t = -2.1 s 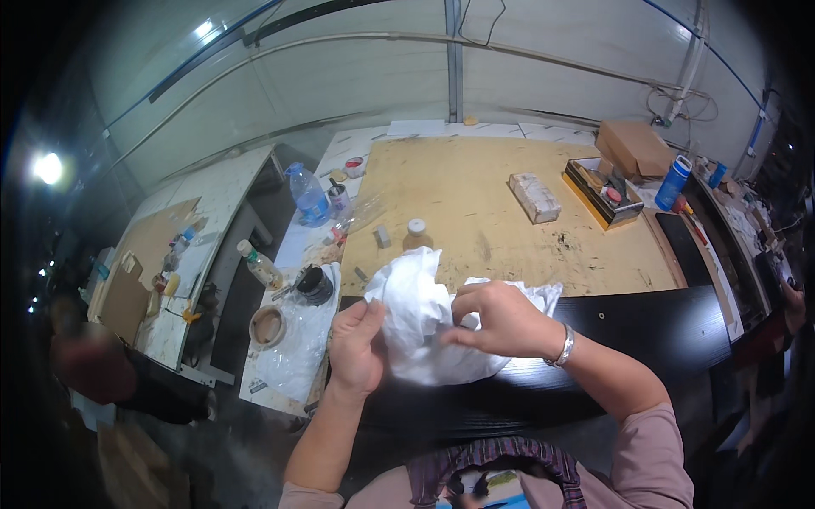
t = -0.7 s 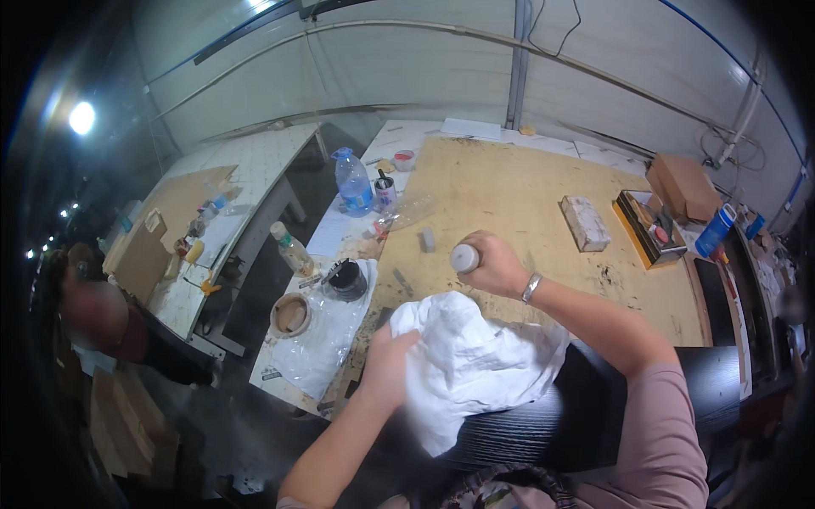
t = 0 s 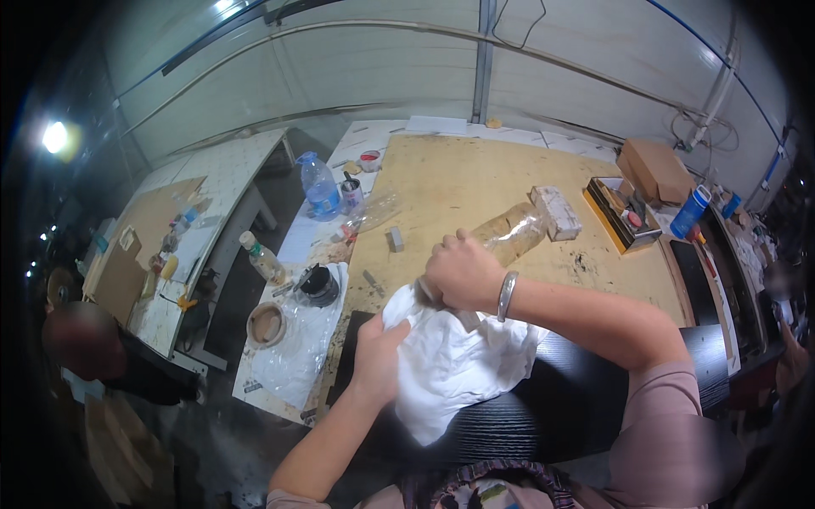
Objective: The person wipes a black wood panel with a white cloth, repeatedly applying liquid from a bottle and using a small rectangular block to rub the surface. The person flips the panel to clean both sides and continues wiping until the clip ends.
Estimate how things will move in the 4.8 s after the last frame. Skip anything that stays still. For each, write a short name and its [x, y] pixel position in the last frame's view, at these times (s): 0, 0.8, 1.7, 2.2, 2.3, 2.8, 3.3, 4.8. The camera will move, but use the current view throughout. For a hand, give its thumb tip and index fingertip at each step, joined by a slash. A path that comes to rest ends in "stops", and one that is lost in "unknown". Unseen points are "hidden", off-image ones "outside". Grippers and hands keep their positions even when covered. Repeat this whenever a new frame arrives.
white cloth: [456, 356] [384, 395] [358, 400] [354, 407] [397, 412] [361, 382] [287, 398] [448, 383]
clear bottle of yellowish liquid with white cap: [499, 238] [456, 270] stops
left hand: [409, 324]/[417, 301] [462, 436]/[478, 397] [409, 426]/[411, 384] [383, 462]/[412, 435] [442, 470]/[473, 444] [418, 419]/[438, 380] [277, 369]/[282, 362] [504, 452]/[540, 424]
right hand: [447, 286]/[452, 280] [463, 280]/[477, 271] [512, 327]/[529, 343] [516, 327]/[531, 338] [513, 329]/[527, 340] [516, 326]/[531, 342] [515, 330]/[529, 341] [509, 329]/[523, 344]

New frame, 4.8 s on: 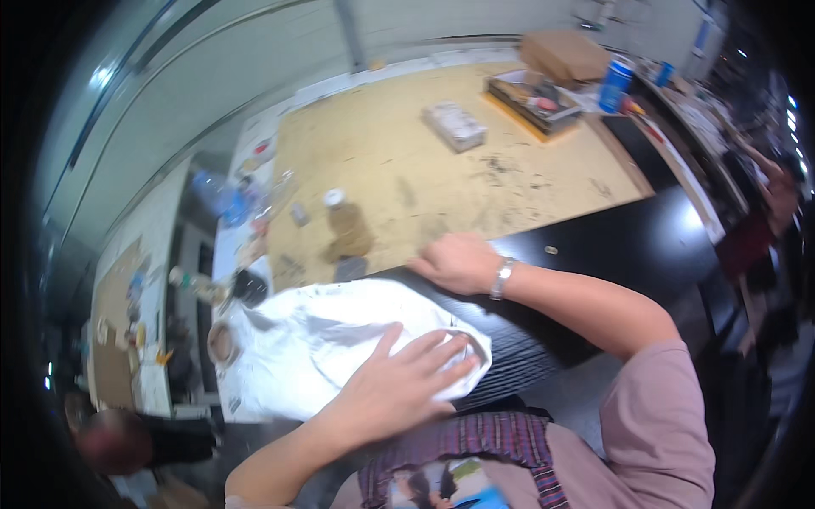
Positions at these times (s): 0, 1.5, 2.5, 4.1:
white cloth: [350, 341] [638, 211] [674, 210] [613, 166]
black wood panel: [490, 318] [490, 318] [490, 318] [539, 275]
left hand: [444, 400]/[472, 359] [652, 241]/[659, 212] [694, 258]/[699, 239] [626, 160]/[611, 162]
right hand: [413, 261]/[441, 271] [638, 335]/[634, 319] [627, 339]/[627, 320] [668, 303]/[669, 286]

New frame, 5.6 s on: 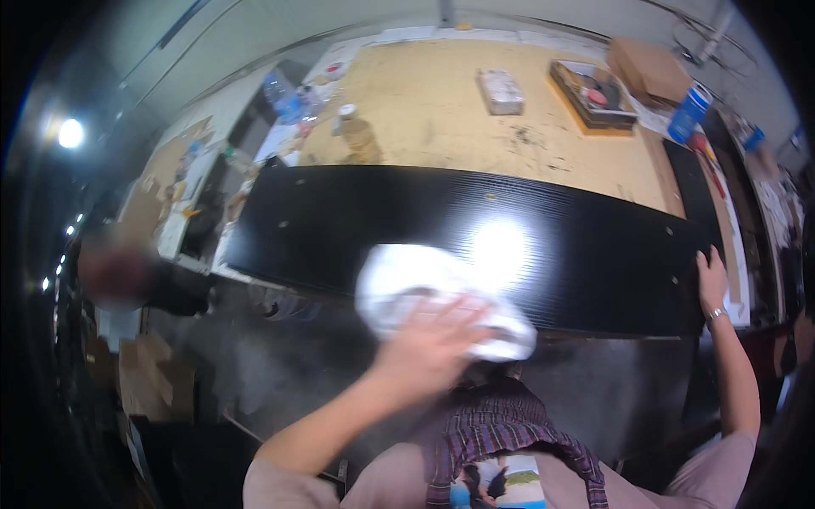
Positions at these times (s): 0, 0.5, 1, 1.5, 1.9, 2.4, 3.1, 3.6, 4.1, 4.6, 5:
white cloth: [433, 293] [608, 306] [709, 333] [565, 321] [573, 311] [581, 299] [639, 302] [644, 322] [345, 302] [305, 264] [266, 209]
black wood panel: [478, 252] [499, 254] [480, 247] stops
left hand: [471, 356]/[495, 329] [641, 353]/[668, 328] [703, 342]/[726, 307] [576, 293]/[590, 268] unknown
right hand: [699, 253]/[713, 243] [681, 249]/[696, 237] [678, 253]/[693, 231] [684, 261]/[697, 247] [666, 296]/[671, 293] [680, 270]/[691, 248] [675, 261]/[688, 232] [674, 261]/[687, 232] [682, 261]/[690, 231] [697, 259]/[699, 230] [530, 163]/[535, 138]

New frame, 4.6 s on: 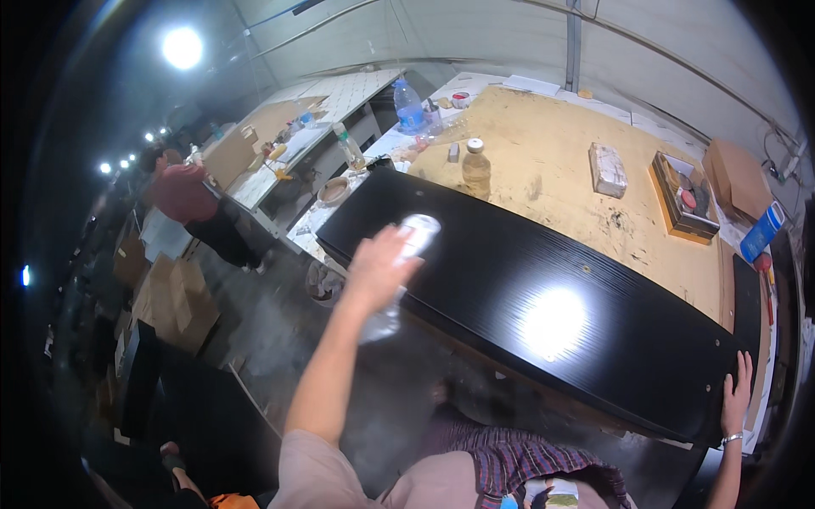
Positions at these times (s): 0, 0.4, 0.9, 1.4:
white cloth: [401, 267] [386, 203] [348, 185] [361, 189]
black wood panel: [535, 305] [535, 305] [528, 324] [515, 330]
left hand: [415, 264]/[409, 233] [446, 252]/[460, 222] [361, 179]/[362, 168] [373, 186]/[370, 187]
right hand: [732, 380]/[742, 352] [626, 250]/[637, 229] [502, 221]/[526, 242] [497, 222]/[523, 244]

